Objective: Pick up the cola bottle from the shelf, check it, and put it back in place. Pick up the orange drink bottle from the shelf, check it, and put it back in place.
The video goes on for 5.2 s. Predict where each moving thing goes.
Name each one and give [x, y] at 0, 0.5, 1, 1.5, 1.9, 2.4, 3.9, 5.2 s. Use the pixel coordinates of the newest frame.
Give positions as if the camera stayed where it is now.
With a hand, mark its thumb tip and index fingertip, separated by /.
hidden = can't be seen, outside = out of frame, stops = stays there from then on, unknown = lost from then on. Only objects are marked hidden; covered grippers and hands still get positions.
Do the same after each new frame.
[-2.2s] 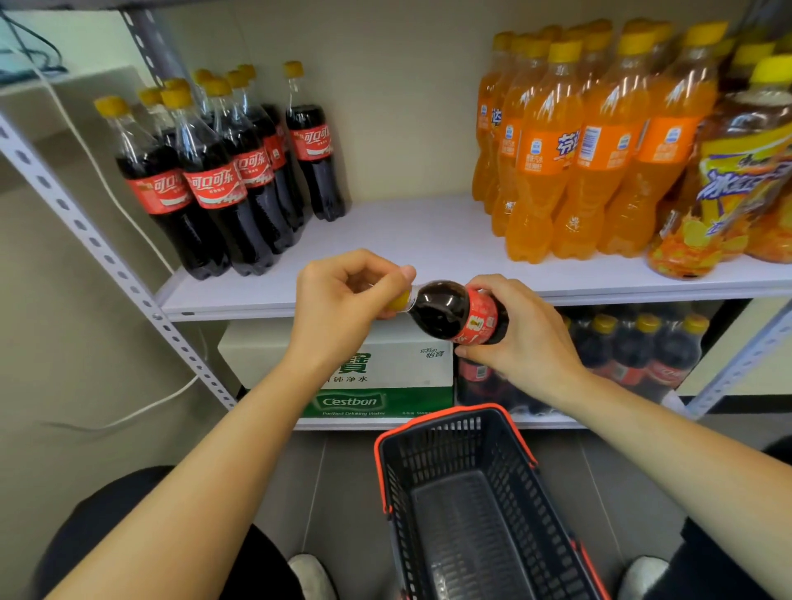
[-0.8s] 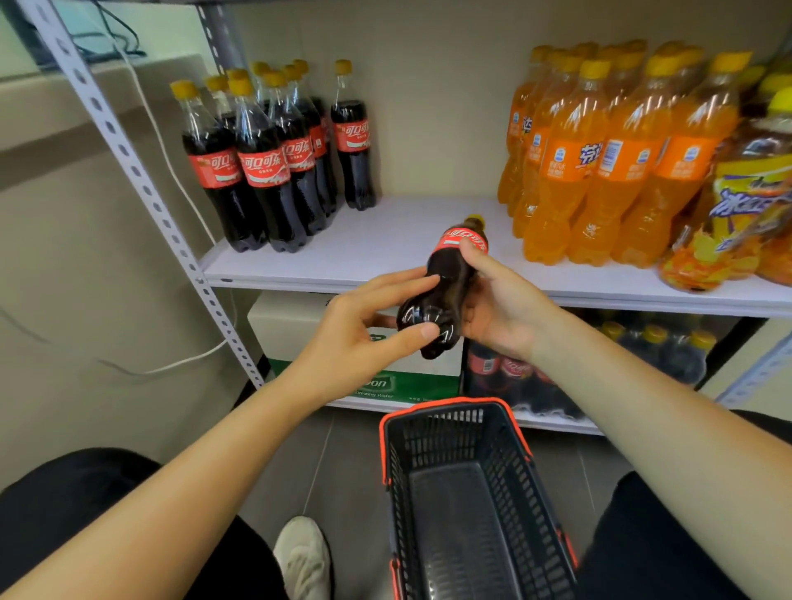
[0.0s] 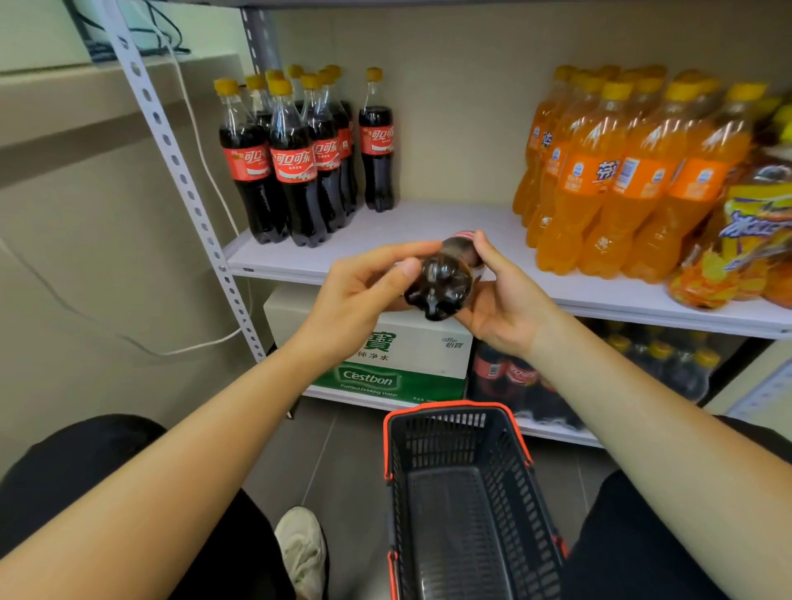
cola bottle with red label: [448, 277] [457, 236] [412, 172] [365, 156] [363, 155] [358, 149] [367, 147] [367, 147]
orange Fanta bottle: [584, 183] [584, 183] [584, 183] [584, 183] [584, 183] [584, 183] [584, 183] [500, 271]
left hand: [411, 261]/[432, 246] [448, 310]/[430, 260] [388, 279]/[374, 264] [354, 261]/[332, 250] [357, 265]/[332, 252] [348, 258]/[299, 217] [584, 227]/[556, 206] [510, 268]/[494, 219]
right hand: [467, 233]/[436, 258] [441, 244]/[446, 232] [402, 200]/[418, 166] [356, 174]/[375, 151] [364, 209]/[379, 191] [357, 203]/[374, 188] [568, 288]/[596, 244] [483, 342]/[506, 308]

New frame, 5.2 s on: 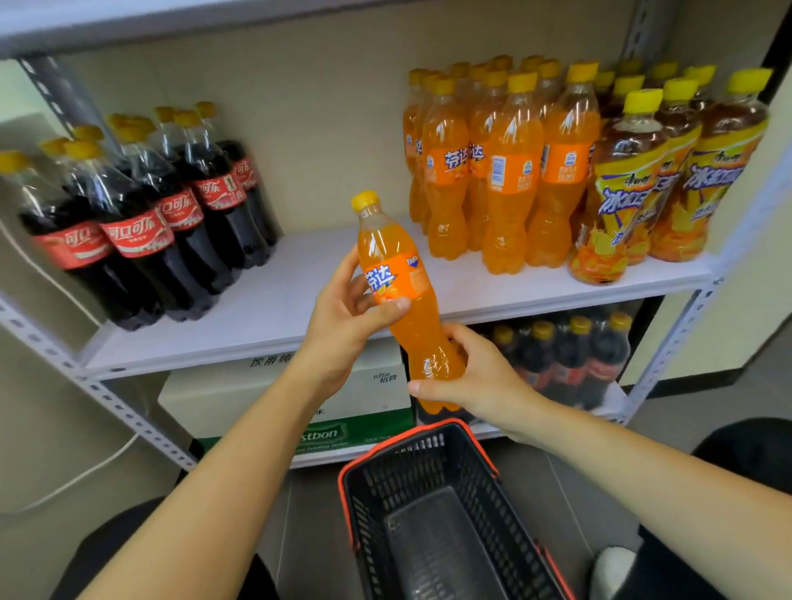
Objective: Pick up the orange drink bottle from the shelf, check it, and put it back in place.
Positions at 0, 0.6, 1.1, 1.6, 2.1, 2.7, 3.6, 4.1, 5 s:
orange Fanta bottle: [403, 303] [389, 305] [384, 295] [380, 284] [386, 300] [437, 349] [451, 384] [455, 386] [472, 324]
left hand: [410, 301]/[383, 248] [358, 278]/[364, 266] [357, 287]/[360, 261] [360, 284]/[336, 245] [401, 302]/[373, 264] [389, 277]/[399, 256] [385, 368]/[391, 357] [391, 350]/[399, 306] [426, 390]/[423, 315]
right hand: [406, 387]/[422, 340] [417, 372]/[405, 350] [445, 328]/[436, 328] [463, 304]/[441, 304] [425, 353]/[429, 310] [431, 367]/[416, 339] [454, 425]/[449, 355] [451, 419]/[440, 361] [511, 278]/[465, 298]

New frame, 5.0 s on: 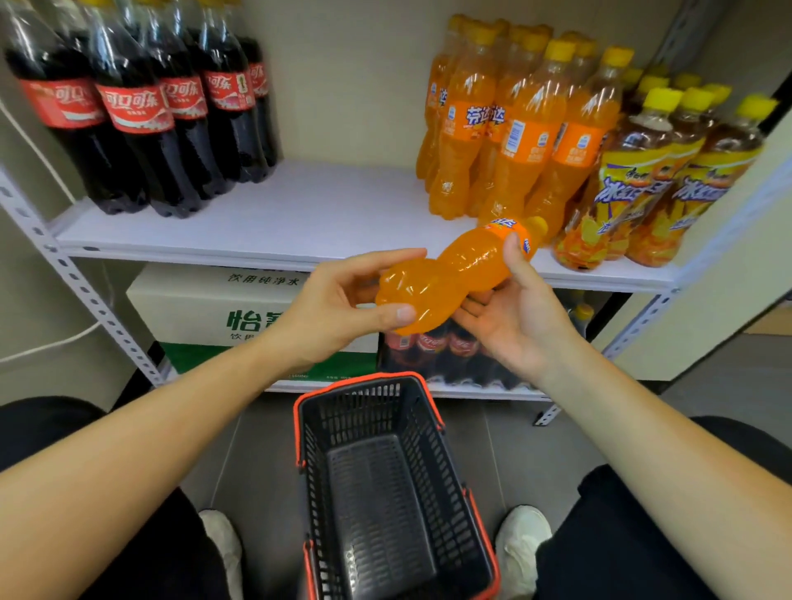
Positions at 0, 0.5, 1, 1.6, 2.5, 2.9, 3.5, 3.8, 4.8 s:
orange Fanta bottle: [460, 270] [452, 280] [419, 217] [278, 107] [231, 103] [233, 102] [230, 104] [264, 110] [295, 83]
orange Fanta bottle: [463, 127] [463, 127] [463, 127] [465, 120] [422, 135] [411, 139] [409, 138] [415, 135] [405, 130]
left hand: [409, 313]/[419, 248] [397, 340]/[413, 266] [427, 298]/[412, 272] [307, 174]/[292, 166] [269, 164]/[234, 157] [287, 202]/[273, 170] [271, 180]/[232, 157] [289, 183]/[266, 168] [324, 149]/[301, 136]
right hand: [507, 234]/[457, 249] [502, 233]/[446, 252] [417, 207]/[412, 200] [420, 177]/[474, 152] [396, 182]/[412, 163] [388, 188]/[399, 170] [385, 187]/[400, 166] [389, 183]/[403, 163] [385, 180]/[395, 163]

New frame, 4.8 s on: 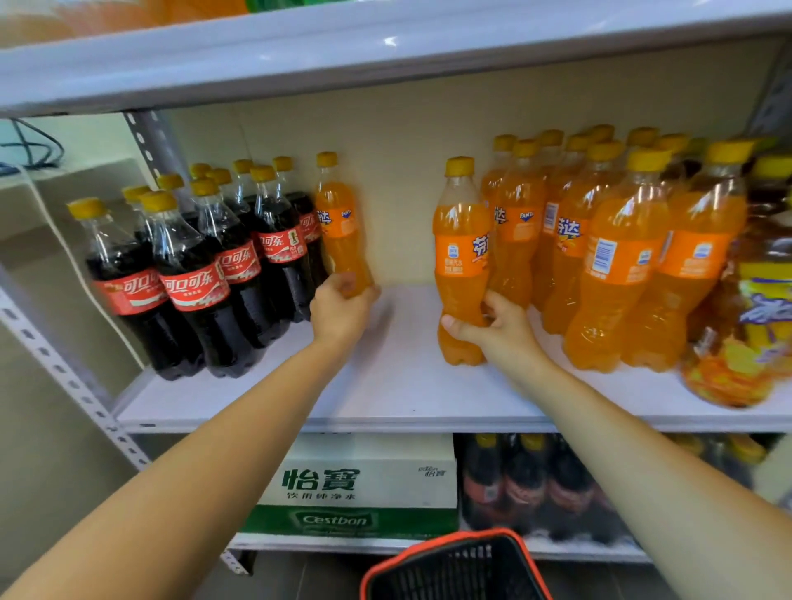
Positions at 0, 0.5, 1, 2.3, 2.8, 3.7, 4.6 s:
orange Fanta bottle: [462, 262] [435, 338] [446, 391] [458, 421] [477, 442] [492, 475] [515, 419]
left hand: [375, 284]/[351, 273] [448, 308]/[409, 290] [429, 338]/[438, 334] [454, 374]/[440, 336] [467, 377]/[443, 323] [472, 418]/[468, 389] [471, 432]/[479, 391]
right hand: [444, 315]/[454, 295] [418, 395]/[447, 372] [460, 432]/[449, 421] [447, 461]/[482, 394] [448, 468]/[480, 392] [450, 490]/[467, 395] [522, 388]/[508, 358]

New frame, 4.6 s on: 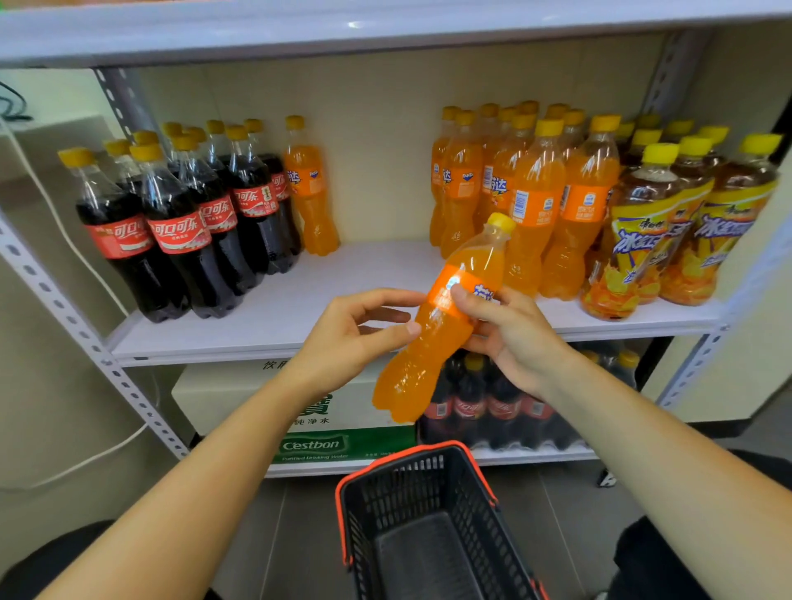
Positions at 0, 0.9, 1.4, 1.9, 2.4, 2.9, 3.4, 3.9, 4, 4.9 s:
orange Fanta bottle: [448, 315] [482, 290] [487, 297] [454, 273] [342, 209] [309, 199] stops
orange Fanta bottle: [460, 188] [460, 188] [460, 188] [460, 188] [460, 188] [451, 181] [436, 192] [423, 210] [425, 217] [435, 316]
left hand: [416, 326]/[423, 299] [405, 297]/[419, 254] [421, 368]/[421, 284] [444, 356]/[413, 298] [364, 272]/[341, 247] [333, 250]/[306, 235] [331, 254]/[304, 237] [329, 256]/[299, 245] [334, 259]/[313, 249] [411, 290]/[416, 277]
right hand: [453, 293]/[447, 281] [524, 235]/[502, 237] [516, 243]/[505, 247] [434, 254]/[453, 236] [429, 245]/[455, 219] [428, 240]/[471, 207] [423, 241]/[435, 224] [414, 262]/[419, 243] [414, 268]/[419, 248] [429, 373]/[424, 366]

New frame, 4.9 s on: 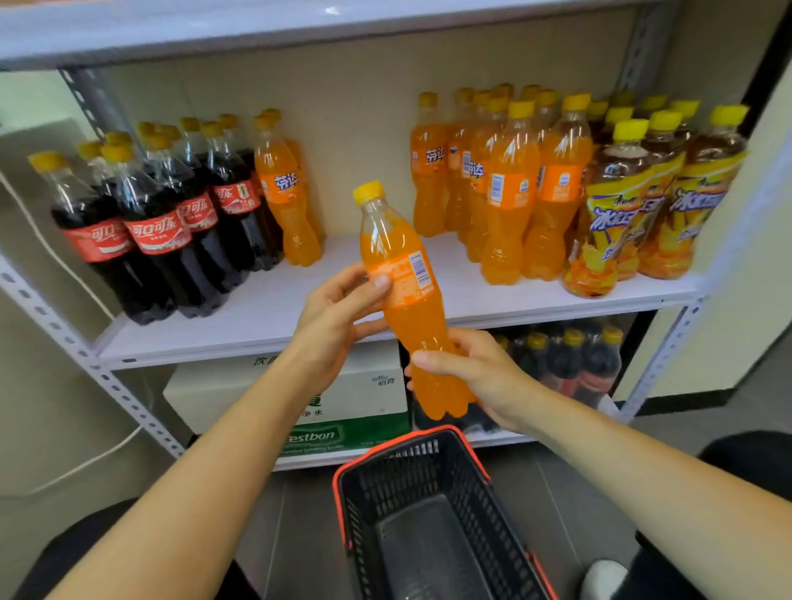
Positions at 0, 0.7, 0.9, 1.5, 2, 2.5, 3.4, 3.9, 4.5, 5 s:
orange Fanta bottle: [408, 299] [400, 317] [409, 326] [418, 337] [417, 358] [419, 354] [422, 333] [393, 302] [347, 319] [339, 322]
left hand: [388, 276]/[395, 264] [404, 288]/[400, 285] [411, 304]/[391, 279] [402, 279]/[404, 271] [393, 308]/[395, 299] [371, 292]/[383, 267] [395, 327]/[399, 293] [368, 335]/[366, 296] [341, 324]/[346, 293] [359, 350]/[355, 298]
right hand: [411, 357]/[407, 351] [404, 353]/[414, 324] [404, 362]/[416, 323] [402, 377]/[420, 327] [418, 404]/[418, 337] [414, 401]/[417, 335] [414, 328]/[404, 322] [404, 290]/[387, 288] [369, 300]/[357, 302] [370, 294]/[354, 301]

